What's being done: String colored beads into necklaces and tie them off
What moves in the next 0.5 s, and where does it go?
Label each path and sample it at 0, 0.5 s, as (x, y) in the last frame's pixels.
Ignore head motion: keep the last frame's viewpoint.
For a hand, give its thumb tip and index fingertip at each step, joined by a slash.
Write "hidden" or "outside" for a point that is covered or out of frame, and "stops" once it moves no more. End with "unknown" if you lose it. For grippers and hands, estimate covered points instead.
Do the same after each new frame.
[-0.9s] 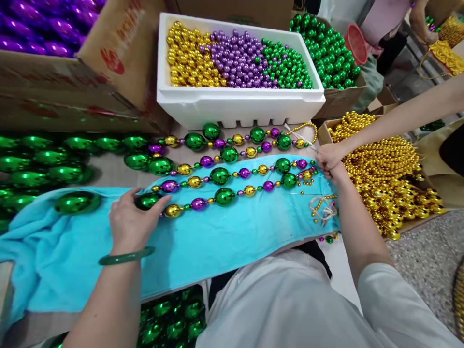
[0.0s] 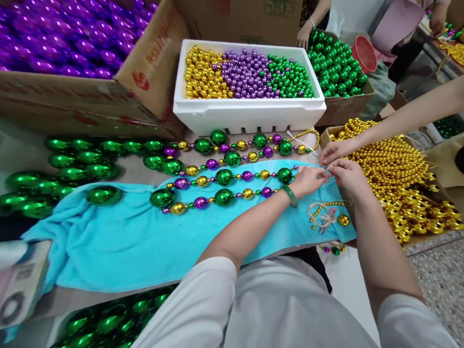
left hand: (328, 180)/(326, 180) (316, 184)/(313, 190)
right hand: (328, 168)/(327, 171) (325, 181)/(320, 169)

